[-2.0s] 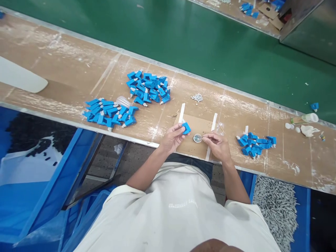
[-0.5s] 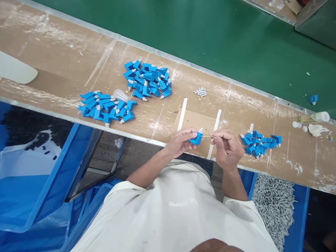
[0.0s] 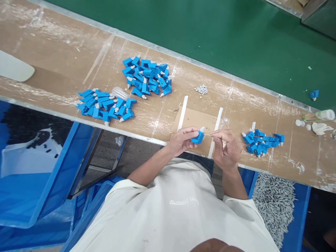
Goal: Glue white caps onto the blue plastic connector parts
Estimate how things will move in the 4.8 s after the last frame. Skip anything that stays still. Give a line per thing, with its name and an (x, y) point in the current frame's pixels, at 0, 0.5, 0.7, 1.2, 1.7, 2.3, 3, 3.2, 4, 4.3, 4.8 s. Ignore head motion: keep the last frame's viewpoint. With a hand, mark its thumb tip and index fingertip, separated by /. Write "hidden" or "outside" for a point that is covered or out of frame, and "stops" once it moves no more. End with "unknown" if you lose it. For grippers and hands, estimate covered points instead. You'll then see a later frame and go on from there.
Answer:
blue plastic connector: (198, 137) (194, 136) (185, 133) (182, 132) (184, 132) (184, 130) (181, 134) (184, 134) (190, 135) (193, 137) (193, 136)
small white cap: hidden hidden hidden hidden (201, 95) (209, 122) (214, 124) (216, 129) (205, 135) (200, 137) (198, 135)
left hand: (201, 133)/(199, 135) (196, 131)/(195, 134) (189, 127)/(187, 129) (185, 128)/(183, 126) (185, 127)/(184, 127) (185, 126)/(185, 126) (182, 131)/(185, 129) (184, 131)/(186, 128) (191, 130)/(190, 131) (193, 132)/(192, 132) (194, 133)/(194, 132)
right hand: (215, 138)/(211, 137) (220, 135)/(217, 133) (211, 132)/(206, 131) (207, 97)/(206, 98) (199, 97)/(200, 101) (209, 122)/(208, 121) (219, 124)/(209, 124) (220, 129)/(211, 128) (209, 135)/(207, 132) (201, 136)/(201, 135) (198, 136)/(199, 136)

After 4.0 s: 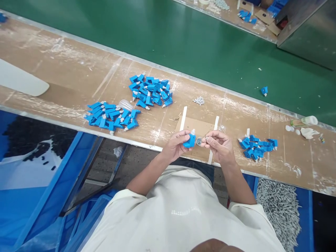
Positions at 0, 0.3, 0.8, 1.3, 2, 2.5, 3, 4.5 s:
blue plastic connector: (190, 141) (193, 142) (193, 141) (193, 142) (197, 144) hidden hidden hidden
blue plastic connector: (265, 90) (265, 90) (265, 90) (265, 90) (265, 90) (265, 90) (265, 90) (240, 68)
small white cap: (204, 139) (200, 141) (198, 140) (197, 140) (202, 142) hidden hidden hidden
left hand: (191, 136)/(190, 137) (193, 137)/(192, 138) (195, 138)/(194, 138) (195, 139)/(194, 139) (201, 141)/(198, 142) (155, 103)/(153, 100) (167, 96)/(142, 83) (188, 119)/(186, 109)
right hand: (207, 139)/(205, 138) (201, 141)/(200, 140) (198, 140)/(198, 141) (195, 143)/(200, 141) (203, 144)/(200, 136) (235, 142)/(233, 138) (188, 123)/(186, 124) (249, 101)/(247, 101)

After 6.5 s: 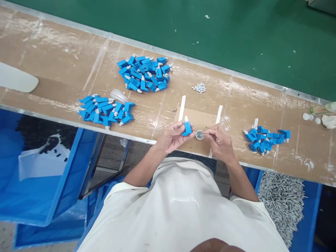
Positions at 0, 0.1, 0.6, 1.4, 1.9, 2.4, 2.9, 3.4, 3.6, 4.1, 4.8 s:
blue plastic connector: (187, 128) (188, 129) (195, 137) (196, 140) (189, 137) (184, 135) (183, 135) (190, 129) (195, 133) (196, 135) (196, 139)
small white cap: hidden hidden hidden hidden hidden hidden (206, 90) (203, 123) (202, 130) (203, 134) (201, 136)
left hand: (188, 127)/(190, 125) (189, 128)/(190, 127) (196, 133)/(198, 137) (198, 134)/(198, 140) (192, 133)/(193, 136) (184, 131)/(186, 132) (185, 130)/(187, 132) (191, 125)/(191, 129) (195, 128)/(196, 131) (197, 130)/(196, 134) (202, 132)/(194, 136)
right hand: (205, 135)/(202, 135) (207, 134)/(204, 135) (224, 130)/(221, 129) (213, 138)/(210, 136) (214, 131)/(211, 131) (212, 97)/(209, 98) (207, 92)/(205, 94) (204, 120)/(204, 123) (204, 128)/(203, 131) (205, 131)/(203, 134) (206, 138)/(200, 138)

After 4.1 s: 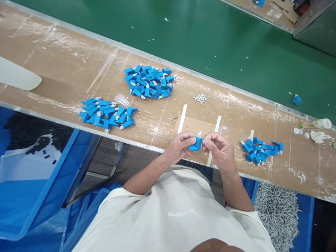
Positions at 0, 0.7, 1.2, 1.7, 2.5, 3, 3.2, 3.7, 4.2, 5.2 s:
blue plastic connector: (196, 143) (195, 147) (196, 149) (196, 150) (166, 100) stops
blue plastic connector: (297, 100) (297, 100) (297, 100) (297, 100) (297, 100) (276, 96) (258, 92) hidden (189, 148) (181, 143)
thin wooden glue stick: hidden (204, 146) hidden hidden hidden hidden hidden hidden (216, 141) (202, 143)
left hand: (198, 138)/(195, 142) (202, 141)/(194, 144) (204, 144)/(196, 147) (205, 146)/(196, 148) (178, 124)/(178, 124) (178, 120)/(180, 120) (171, 112)/(170, 107) (206, 138)/(204, 126) (188, 136)/(193, 127) (182, 136)/(184, 132)
right hand: (205, 140)/(203, 142) (206, 146)/(200, 147) (204, 149)/(204, 150) (200, 149)/(208, 144) (245, 112)/(249, 115) unknown

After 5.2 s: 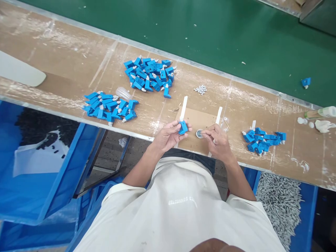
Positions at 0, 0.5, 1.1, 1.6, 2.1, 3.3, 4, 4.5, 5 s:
blue plastic connector: (183, 127) (195, 137) (195, 139) (194, 139) (193, 137) (179, 129) (183, 127) (195, 132) (195, 132)
thin wooden glue stick: (204, 134) (211, 133) (207, 135) (206, 136) (205, 135) hidden hidden hidden hidden
small white cap: hidden hidden hidden hidden hidden (209, 90) (205, 115) (202, 130) (200, 132)
left hand: (184, 126)/(186, 123) (198, 132)/(200, 137) (199, 133)/(197, 138) (198, 132)/(197, 138) (196, 131)/(195, 137) (181, 127)/(184, 128) (187, 124)/(188, 125) (196, 127)/(196, 127) (197, 129)/(196, 128)
right hand: (205, 134)/(200, 135) (222, 133)/(216, 132) (213, 138)/(208, 136) (210, 139)/(205, 138) (214, 137)/(209, 137) (208, 90)/(206, 93) (204, 114)/(205, 114) (204, 130)/(205, 130) (197, 133)/(201, 132)

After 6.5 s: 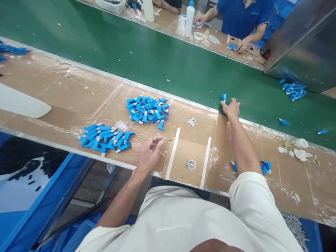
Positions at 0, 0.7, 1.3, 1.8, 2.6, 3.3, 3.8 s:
blue plastic connector: (224, 97) (188, 150) (179, 157) (176, 162) (182, 174) stops
left hand: (163, 141)/(161, 139) (188, 136)/(191, 150) (180, 150)/(181, 151) (182, 153)/(177, 154) (188, 164)/(185, 169) (187, 164)/(184, 168) (186, 164)/(187, 167)
right hand: (220, 103)/(228, 99) (194, 149)/(188, 147) (188, 161)/(188, 158) (195, 164)/(191, 164) (202, 166)/(197, 165) stops

